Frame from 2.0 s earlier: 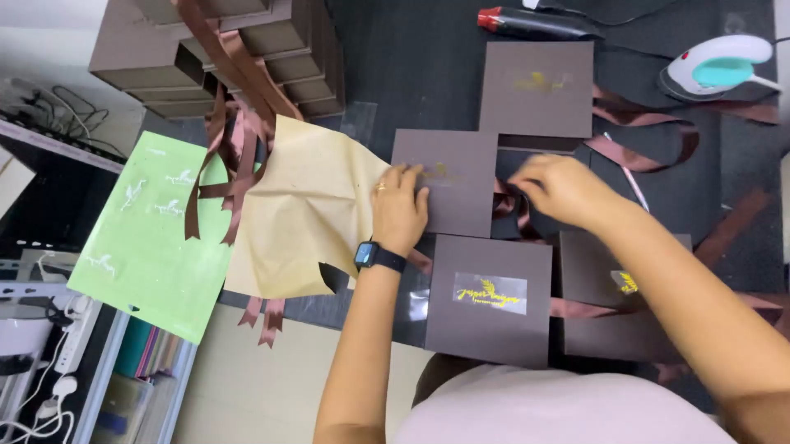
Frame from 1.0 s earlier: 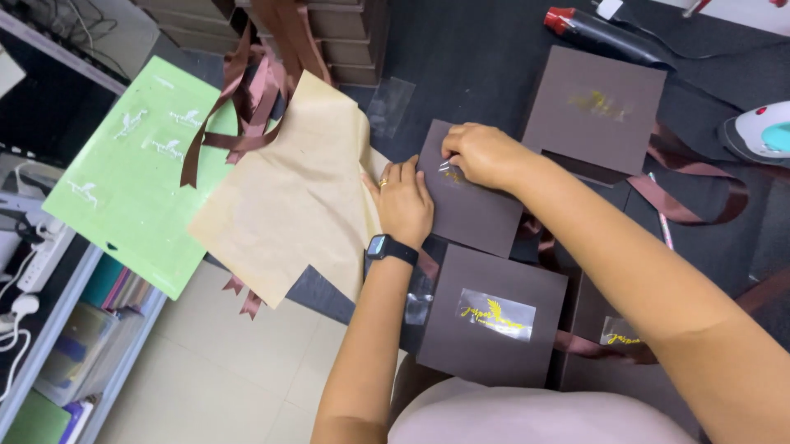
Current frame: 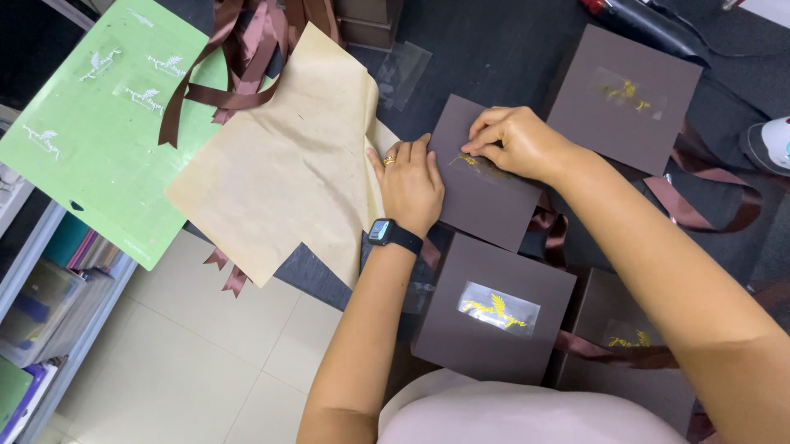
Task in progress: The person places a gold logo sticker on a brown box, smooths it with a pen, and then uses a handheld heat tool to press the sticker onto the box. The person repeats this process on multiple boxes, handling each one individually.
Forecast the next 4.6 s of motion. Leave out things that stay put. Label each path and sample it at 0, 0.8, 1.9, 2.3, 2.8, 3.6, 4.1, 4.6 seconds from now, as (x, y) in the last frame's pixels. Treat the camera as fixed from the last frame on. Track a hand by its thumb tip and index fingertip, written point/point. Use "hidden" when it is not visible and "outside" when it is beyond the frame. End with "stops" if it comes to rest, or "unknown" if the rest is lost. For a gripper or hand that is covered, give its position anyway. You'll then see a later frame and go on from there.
left hand: (430, 152)/(427, 139) (430, 153)/(428, 140) (434, 156)/(435, 133) (453, 162)/(457, 153) (455, 162)/(457, 151) (470, 163)/(473, 160) (462, 166)/(468, 139) (444, 178)/(439, 151)
right hand: (474, 152)/(467, 153) (500, 162)/(494, 168) (501, 166)/(497, 167) (475, 168)/(471, 148) (476, 169)/(472, 144) (492, 172)/(487, 169) (493, 199)/(502, 164) (533, 195)/(542, 159)

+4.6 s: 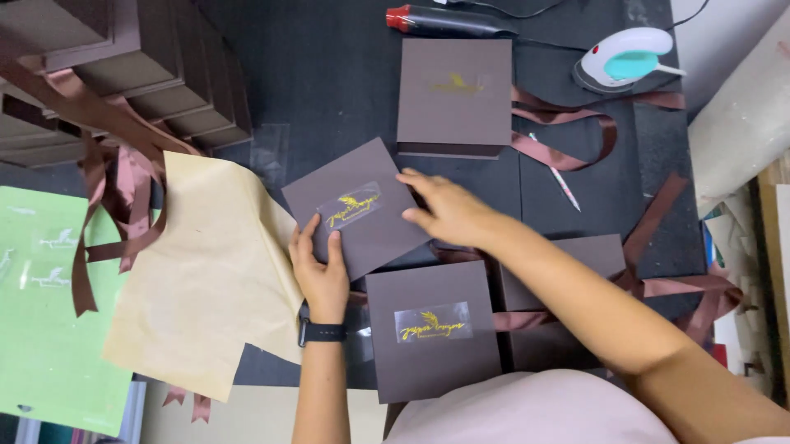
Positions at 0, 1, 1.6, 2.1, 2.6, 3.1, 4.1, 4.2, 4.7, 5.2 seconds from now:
colorful patterned pen: (555, 173) (604, 200) (391, 257) (388, 255) stops
left hand: (333, 234)/(316, 215) (332, 235)/(328, 230) (331, 227)/(332, 222) (331, 218)/(331, 220) (332, 221)/(341, 220) (339, 219)/(340, 217) stops
right hand: (414, 214)/(409, 179) (568, 233)/(556, 211) (358, 243)/(356, 245) (352, 238)/(354, 243) stops

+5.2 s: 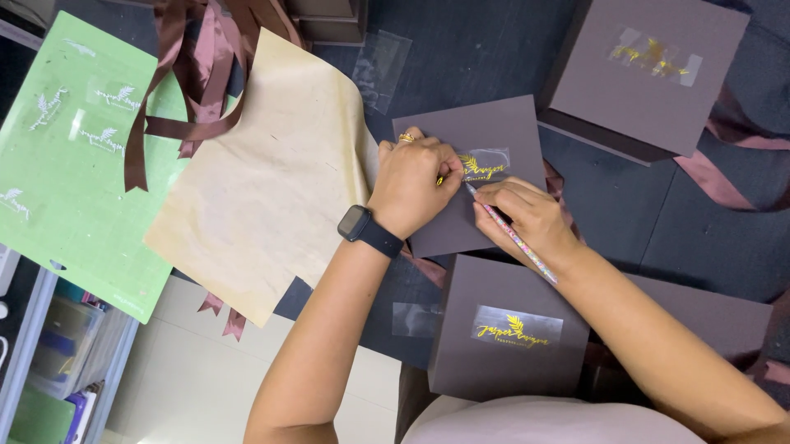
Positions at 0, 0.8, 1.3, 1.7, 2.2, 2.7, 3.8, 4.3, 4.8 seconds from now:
colorful patterned pen: (511, 233) (509, 235) (525, 230) (519, 237) (547, 190) (545, 171) (726, 275) (597, 238) (485, 213)
clear sticker transfer film: (476, 165) (476, 163) (476, 161) (477, 162) (478, 160) (480, 158) (644, 228) (618, 219) (589, 207)
left hand: (456, 176)/(455, 174) (452, 170)/(453, 169) (452, 170)/(452, 167) (452, 168)/(452, 168) (448, 163)/(450, 164) (452, 155)/(451, 158) (452, 196)/(399, 171) (467, 228)/(410, 167) (469, 230)/(402, 170)
right hand: (475, 198)/(474, 205) (473, 197)/(473, 205) (487, 194)/(487, 199) (481, 204)/(477, 208) (503, 166)/(503, 167) (507, 151)/(507, 149) (683, 242)/(689, 242) (560, 211)/(551, 209) (464, 187)/(455, 196)

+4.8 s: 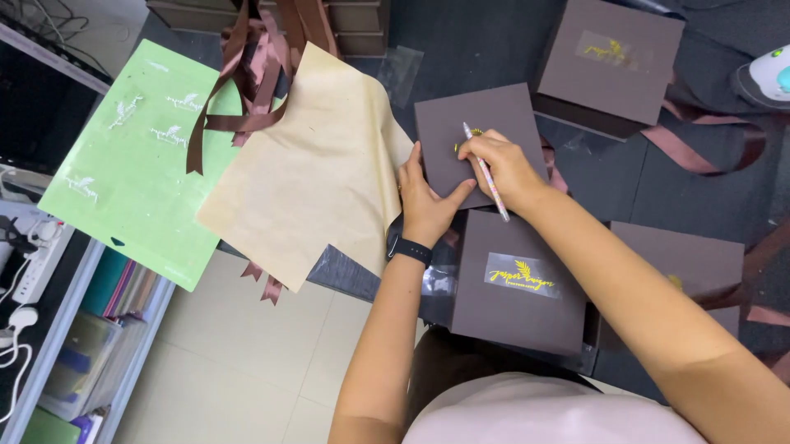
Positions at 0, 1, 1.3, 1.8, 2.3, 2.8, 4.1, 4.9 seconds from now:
brown box with gold logo: (479, 146) (477, 133) (602, 142) outside outside (737, 300) (778, 296) (770, 292)
colorful patterned pen: (486, 173) (538, 177) (753, 192) outside outside outside outside outside
left hand: (474, 185)/(417, 141) (471, 156)/(411, 119) (555, 169)/(480, 85) outside outside (728, 319)/(688, 262) (741, 323)/(726, 286) (739, 325)/(722, 266)
right hand: (468, 153)/(461, 160) (510, 161)/(542, 151) (671, 167)/(753, 147) outside outside (769, 285)/outside outside (763, 317)/(771, 323)

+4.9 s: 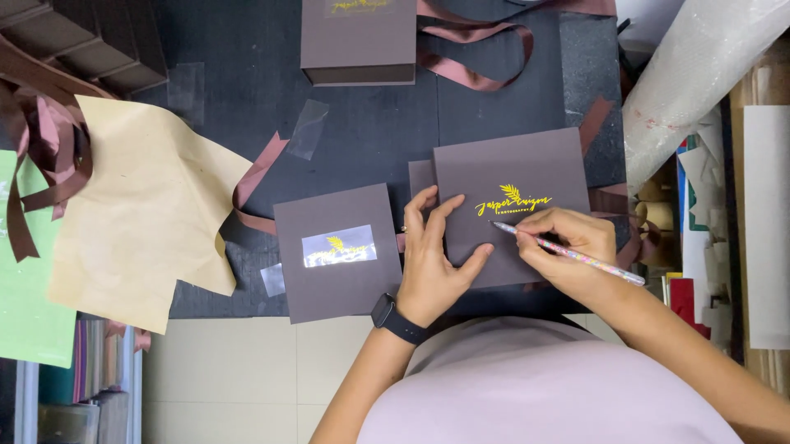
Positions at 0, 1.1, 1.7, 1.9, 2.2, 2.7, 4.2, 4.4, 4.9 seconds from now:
colorful patterned pen: (569, 253) (570, 251) (571, 250) (571, 251) (572, 250) (571, 250) (566, 229) stops
left hand: (490, 248)/(462, 199) (491, 250)/(463, 201) (490, 250)/(464, 204) (490, 249)/(466, 205) (489, 250)/(481, 215) (489, 250)/(479, 212) (487, 265)/(442, 243) (487, 266)/(445, 231) (487, 264)/(445, 232)
right hand: (517, 232)/(522, 235) (519, 230)/(522, 234) (519, 228)/(523, 232) (518, 228)/(522, 232) (519, 228)/(523, 233) (518, 227)/(523, 232) (513, 226)/(514, 217) stops

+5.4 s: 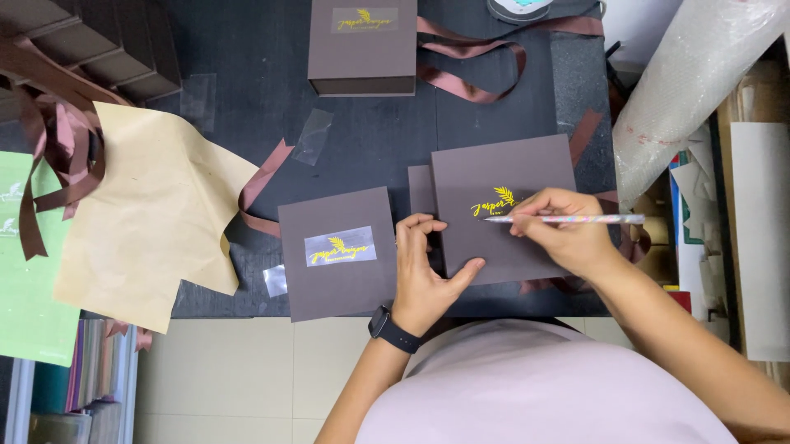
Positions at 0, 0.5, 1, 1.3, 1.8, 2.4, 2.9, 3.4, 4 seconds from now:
colorful patterned pen: (565, 218) (557, 225) (558, 224) (559, 223) (561, 220) (558, 222) (560, 222) (540, 259) (533, 253)
left hand: (483, 260)/(443, 230) (482, 261)/(443, 232) (482, 261)/(443, 233) (483, 261)/(443, 232) (482, 261)/(443, 232) (482, 261)/(442, 232) (481, 261)/(442, 232) (480, 259)/(440, 232) (364, 245)/(371, 218)
right hand: (513, 220)/(517, 217) (507, 226)/(511, 220) (506, 224)/(512, 218) (507, 223)/(512, 217) (509, 222)/(513, 217) (506, 223)/(511, 217) (509, 221)/(515, 216) (491, 244)/(494, 247) (487, 266)/(499, 233)

